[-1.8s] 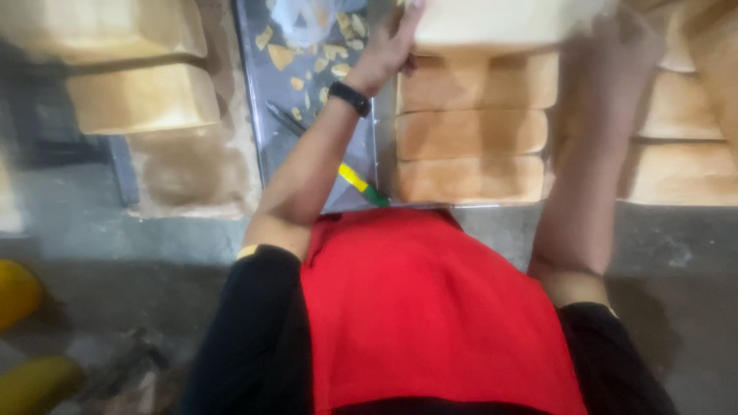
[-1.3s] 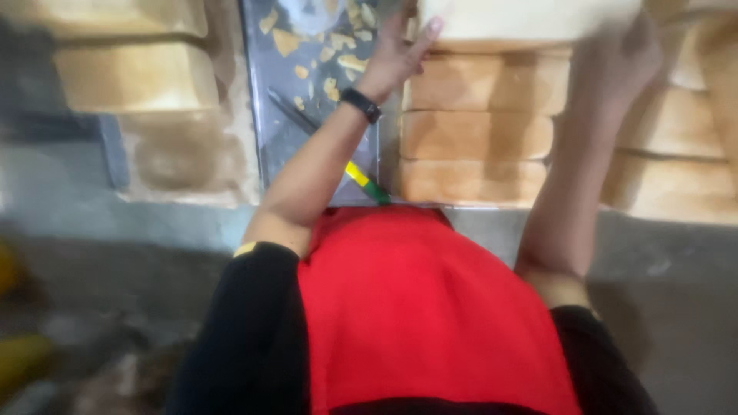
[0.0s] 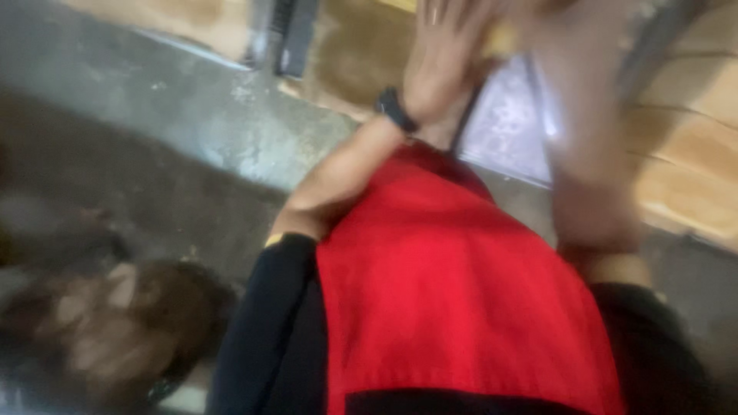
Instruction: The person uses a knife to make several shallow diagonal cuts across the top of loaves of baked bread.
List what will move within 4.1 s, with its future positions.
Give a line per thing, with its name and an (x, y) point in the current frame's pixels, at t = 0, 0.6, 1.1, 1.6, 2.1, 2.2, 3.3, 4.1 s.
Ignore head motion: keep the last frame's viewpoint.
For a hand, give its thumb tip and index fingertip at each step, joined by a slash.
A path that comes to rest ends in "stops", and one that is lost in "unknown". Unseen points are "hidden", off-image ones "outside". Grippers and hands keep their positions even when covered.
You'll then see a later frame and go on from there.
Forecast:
pale rectangular bread loaf: (498, 37) (388, 232) (397, 307) (389, 355) (375, 363) (384, 360) (382, 333) (456, 325)
long knife with yellow and green handle: hidden (504, 125) (462, 199) (439, 228) (537, 211) (519, 220) (558, 222) (460, 234)
left hand: (479, 60)/(484, 3) (437, 167)/(424, 81) (441, 186)/(432, 109) (437, 186)/(433, 114) (437, 190)/(429, 116) (439, 196)/(429, 123) (440, 203)/(425, 143) (396, 176)/(397, 100)

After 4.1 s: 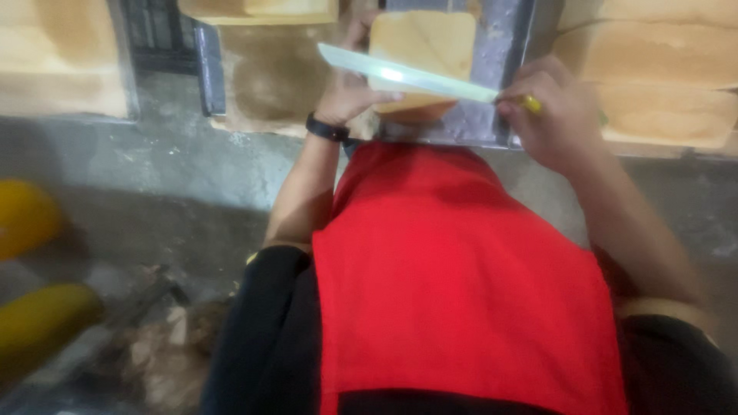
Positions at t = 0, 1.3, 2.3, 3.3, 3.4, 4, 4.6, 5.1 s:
pale rectangular bread loaf: (422, 58) (392, 40) (495, 49) (466, 55) (466, 56) (461, 55) (462, 55) (453, 68)
long knife with yellow and green handle: (461, 89) (557, 39) (536, 123) (462, 92) (462, 93) (496, 89) (522, 90) (538, 58)
left hand: (402, 98)/(384, 19) (379, 65)/outside (410, 93)/(385, 7) (443, 112)/(433, 18) (442, 110)/(434, 19) (442, 105)/(432, 16) (439, 99)/(424, 17) (433, 108)/(422, 21)
right hand: (497, 105)/(508, 96) (579, 73)/(583, 71) (572, 29)/(543, 28) (499, 110)/(516, 98) (494, 110)/(513, 98) (516, 102)/(537, 97) (544, 103)/(570, 103) (555, 79)/(570, 82)

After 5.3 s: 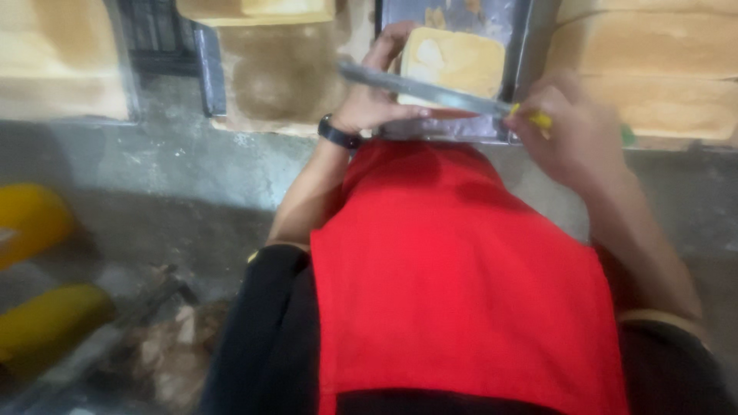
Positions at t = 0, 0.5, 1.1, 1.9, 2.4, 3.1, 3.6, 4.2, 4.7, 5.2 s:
pale rectangular bread loaf: (452, 69) (446, 71) (438, 67) (430, 69) (434, 73) (420, 71) (476, 51) (476, 28) (477, 23) (484, 20)
long knife with yellow and green handle: (479, 105) (552, 65) (484, 106) (595, 83) (515, 80) (578, 81) (552, 19) outside outside (552, 28)
left hand: (429, 115)/(417, 29) (424, 114)/(415, 31) (416, 111)/(402, 23) (414, 105)/(401, 23) (413, 113)/(404, 27) (401, 109)/(387, 27) outside (417, 7)/outside (422, 17)/outside (431, 8)/outside
right hand: (518, 119)/(534, 117) (573, 95)/(587, 97) (517, 128)/(537, 120) (604, 104)/(619, 104) (547, 99)/(558, 101) (607, 111)/(618, 111) (513, 75)/(526, 19) (601, 21)/outside (615, 29)/(638, 8) (593, 58)/(613, 35)

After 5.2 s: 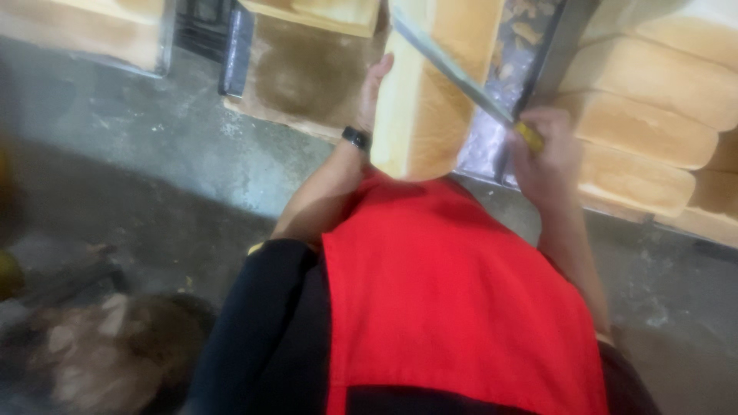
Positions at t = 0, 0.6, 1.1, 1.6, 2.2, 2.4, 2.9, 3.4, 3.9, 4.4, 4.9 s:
pale rectangular bread loaf: (434, 81) (442, 90) (443, 94) (452, 97) (452, 98) (445, 99) (447, 102) (448, 105) (443, 104) (441, 103) (442, 98)
long knife with yellow and green handle: (484, 101) (476, 90) (484, 87) (517, 48) (537, 55) (558, 76) (479, 86) (498, 89) (577, 71) (488, 78) (545, 86)
left hand: (390, 58)/(424, 53) (400, 63)/(433, 62) (403, 69)/(438, 67) (426, 87)/(445, 80) (445, 95)/(422, 43) (441, 88)/(415, 45) (445, 91)/(416, 48) (446, 98)/(425, 50) (439, 92)/(420, 51) (445, 95)/(414, 42) (443, 98)/(407, 38)
right hand: (512, 134)/(528, 119) (506, 123)/(526, 104) (508, 112)/(526, 99) (516, 55)/(520, 37) (511, 61)/(515, 63) (532, 83)/(551, 60) (496, 103)/(521, 76) (516, 106)/(535, 81) (575, 101)/(604, 75) (503, 117)/(497, 100) (525, 110)/(530, 102)

